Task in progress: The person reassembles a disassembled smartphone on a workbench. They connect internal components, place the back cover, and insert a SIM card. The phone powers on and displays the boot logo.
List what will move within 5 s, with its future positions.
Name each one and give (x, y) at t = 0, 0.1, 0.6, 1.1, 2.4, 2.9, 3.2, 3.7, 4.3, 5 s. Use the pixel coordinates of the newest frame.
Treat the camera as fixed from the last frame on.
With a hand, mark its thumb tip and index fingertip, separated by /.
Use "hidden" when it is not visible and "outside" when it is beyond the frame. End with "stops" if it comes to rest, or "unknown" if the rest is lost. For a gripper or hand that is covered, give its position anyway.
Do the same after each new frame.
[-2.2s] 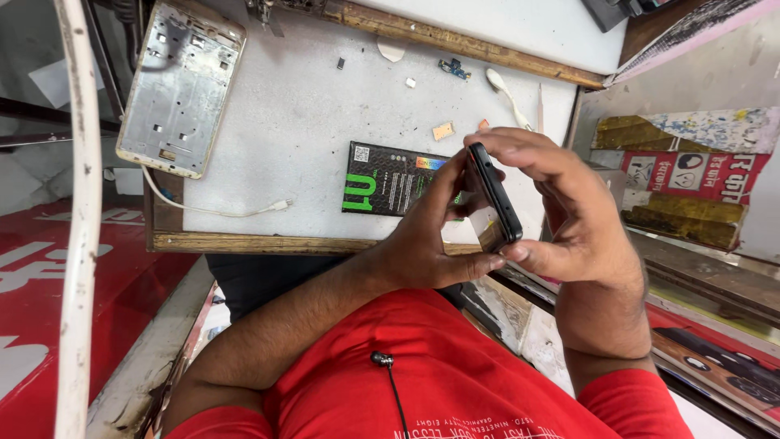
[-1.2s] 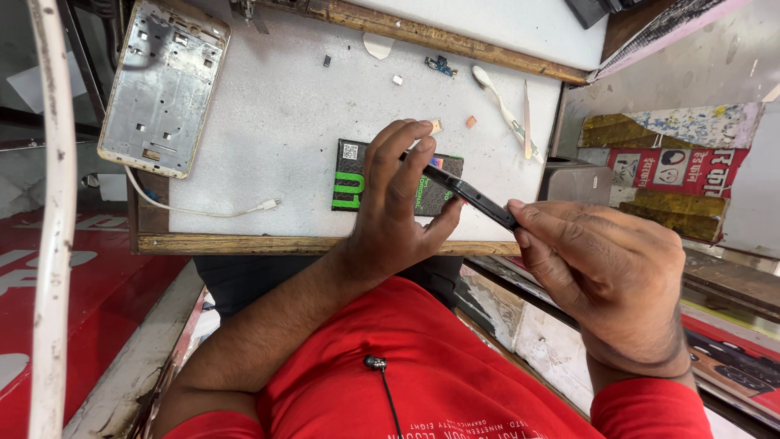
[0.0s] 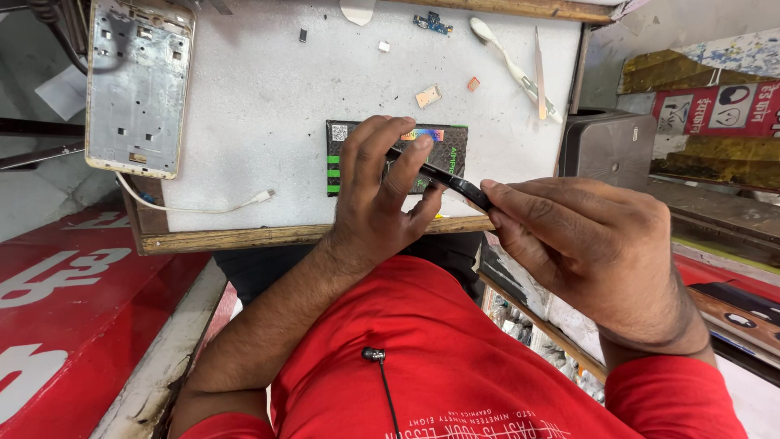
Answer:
black smartphone: (441, 178) (443, 177) (442, 178) (451, 183) (429, 149) (408, 140) (405, 142) (420, 148) (410, 151) (418, 186)
left hand: (438, 179)/(429, 143) (439, 179)/(430, 142) (438, 174)/(433, 146) (449, 199)/(414, 130) (471, 211)/(401, 116) (450, 185)/(401, 107) (448, 187)/(397, 111) (469, 204)/(395, 113) (459, 202)/(380, 121) (419, 191)/(415, 177)
right hand: (493, 219)/(493, 189) (497, 218)/(497, 190) (493, 218)/(500, 195) (502, 209)/(493, 181) (466, 189)/(474, 177) (466, 213)/(473, 190) (458, 207)/(471, 197) (457, 187)/(473, 176) (435, 181)/(450, 159) (429, 191)/(434, 169)

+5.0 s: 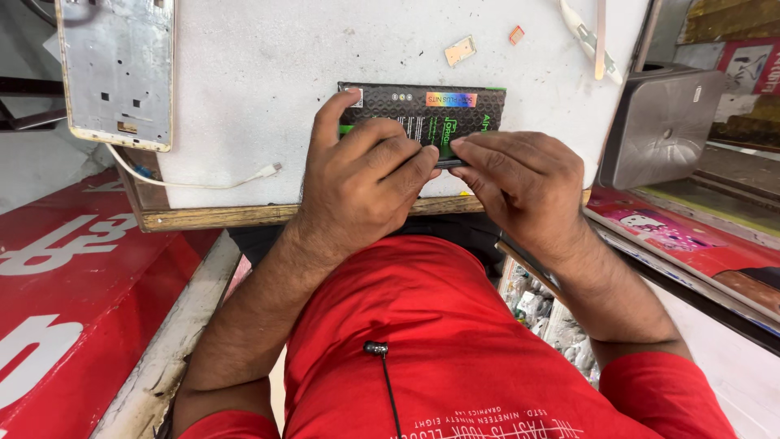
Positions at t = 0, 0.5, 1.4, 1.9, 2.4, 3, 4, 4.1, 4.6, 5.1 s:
black smartphone: (436, 163) (444, 163) (401, 154) (400, 146) (400, 135) stops
left hand: (437, 169)/(433, 153) (442, 167)/(440, 153) (426, 176)/(430, 152) (429, 163)/(428, 145) (427, 144)/(424, 129) (427, 138)/(424, 125) (424, 136)/(419, 122) (424, 136)/(418, 121) (425, 138)/(423, 125) (427, 140)/(425, 127)
right hand: (449, 169)/(456, 144) (455, 176)/(456, 146) (440, 184)/(464, 151) (435, 175)/(457, 142) (436, 159)/(448, 124) (433, 151)/(442, 115) stops

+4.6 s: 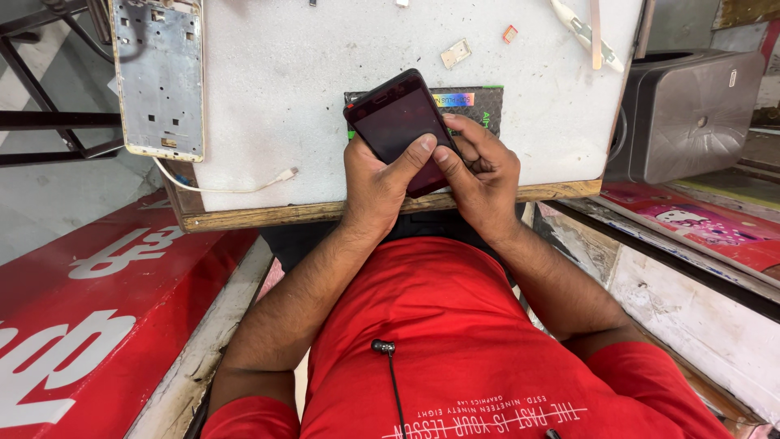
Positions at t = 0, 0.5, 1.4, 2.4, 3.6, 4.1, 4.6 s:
black smartphone: (402, 134) (407, 135) (406, 130) (444, 148) (485, 140) (469, 155) (470, 166)
left hand: (428, 140)/(426, 129) (429, 142)/(427, 130) (373, 129)/(388, 92) (458, 157)/(424, 103) (488, 168)/(477, 126) (453, 169)/(455, 144) (454, 173)/(459, 145)
right hand: (439, 152)/(446, 117) (441, 154)/(449, 118) (441, 150)/(450, 114) (475, 134)/(475, 102) (517, 141)/(520, 113) (481, 175)/(498, 123) (492, 171)/(494, 155)

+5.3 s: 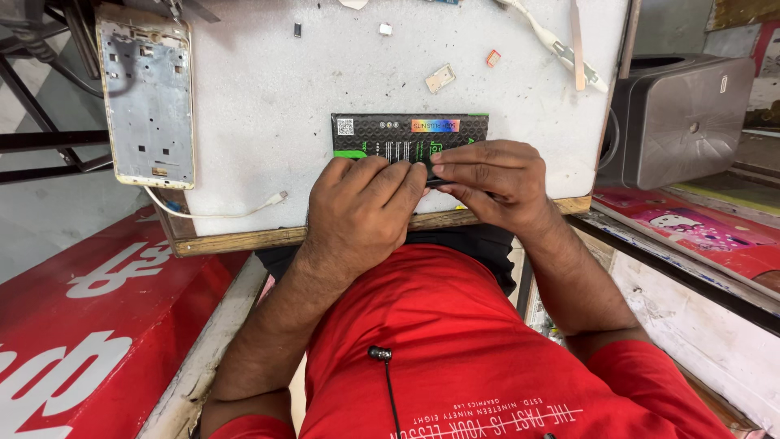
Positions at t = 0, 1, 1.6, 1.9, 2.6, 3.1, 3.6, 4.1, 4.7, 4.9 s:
gold SIM tray: (440, 78) hidden (454, 61) (458, 65) (458, 63) (460, 68) (463, 63) (468, 72) (474, 63) (464, 62)
small orange SIM card: (492, 57) (500, 60) (481, 77) (482, 75) (484, 69) (469, 69) (467, 62) stops
left hand: (421, 186)/(418, 167) (441, 85)/(449, 62) (447, 69)/(458, 41) (454, 74)/(466, 45) (452, 58)/(461, 36) (453, 62)/(467, 36) (455, 59)/(460, 38) (460, 66)/(462, 50) (457, 59)/(466, 43) (461, 61)/(471, 44)
right hand: (436, 190)/(437, 171) (494, 70)/(508, 51) (478, 86)/(487, 76) (464, 86)/(471, 71) (490, 74)/(495, 70) (467, 84)/(471, 77) (482, 68)/(491, 41) (479, 71)/(494, 41) (486, 66)/(484, 54) (479, 69)/(482, 61)

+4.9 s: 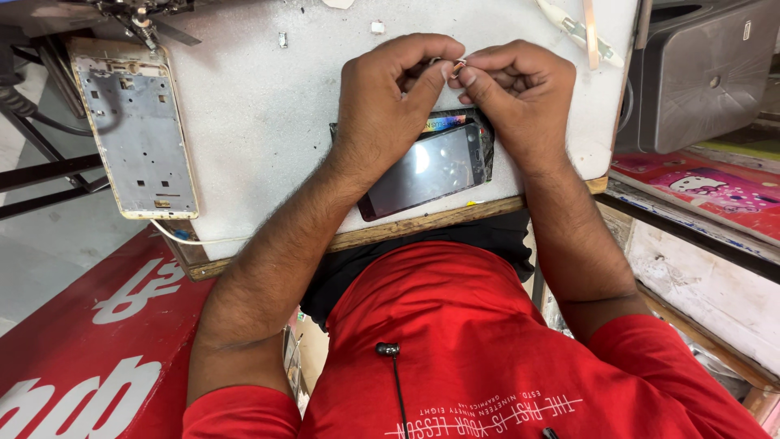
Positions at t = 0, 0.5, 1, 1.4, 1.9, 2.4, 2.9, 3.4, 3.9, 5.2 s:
black smartphone: (418, 172) (418, 172) (418, 172) (431, 174) (439, 179) (452, 179) (435, 192) (414, 189) (439, 190) (417, 177)
gold SIM tray: (451, 66) (445, 76) (431, 73) (431, 153) hidden hidden hidden (400, 171) hidden hidden
left hand: (448, 67)/(456, 48) (452, 81)/(459, 58) (440, 72)/(441, 65) (427, 161)/(429, 152) (431, 215)/(438, 197) (436, 196)/(446, 175) (430, 190)/(444, 168) (405, 185)/(403, 163) (442, 192)/(458, 169) (467, 189)/(480, 174)
right hand: (468, 71)/(471, 62) (468, 74)/(479, 54) (460, 123)/(481, 73) (453, 196)/(462, 142) (464, 186)/(463, 163) (454, 189)/(456, 169) (444, 202)/(442, 182) (444, 202)/(442, 182) (445, 198)/(443, 179) (446, 180)/(441, 168)

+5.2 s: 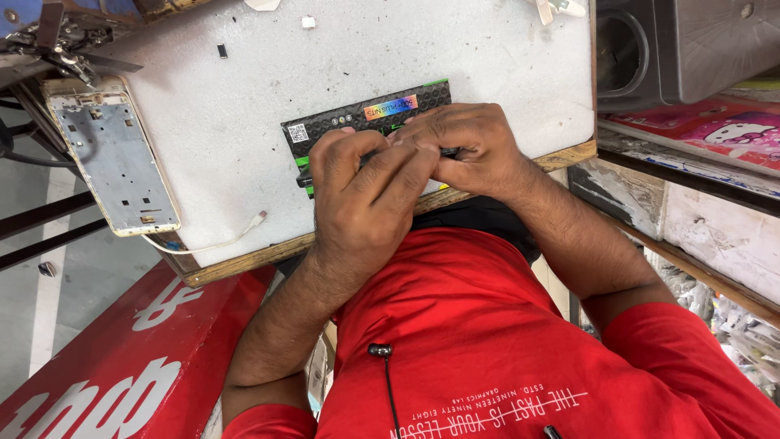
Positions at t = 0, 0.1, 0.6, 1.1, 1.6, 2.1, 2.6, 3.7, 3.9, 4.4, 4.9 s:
black smartphone: (390, 161) (390, 162) (416, 157) (422, 155) (400, 159) (388, 171) (388, 193) (383, 133) (358, 134) (356, 133) (326, 138)
left hand: (424, 166)/(431, 148) (425, 171)/(429, 152) (415, 175)/(417, 158) (420, 177)/(413, 162) (402, 180)/(405, 159) (375, 189)/(365, 164) (375, 211)/(362, 188) (370, 142)/(363, 117) (350, 136)/(351, 109) (353, 136)/(347, 101) (357, 147)/(306, 102)
right hand: (410, 159)/(405, 148) (410, 159)/(405, 147) (413, 165)/(409, 147) (416, 158)/(412, 146) (412, 167)/(407, 144) (398, 164)/(390, 143) (411, 197)/(395, 175) (400, 137)/(398, 115) (381, 154)/(376, 112) (371, 151)/(367, 107) (367, 177)/(352, 128)

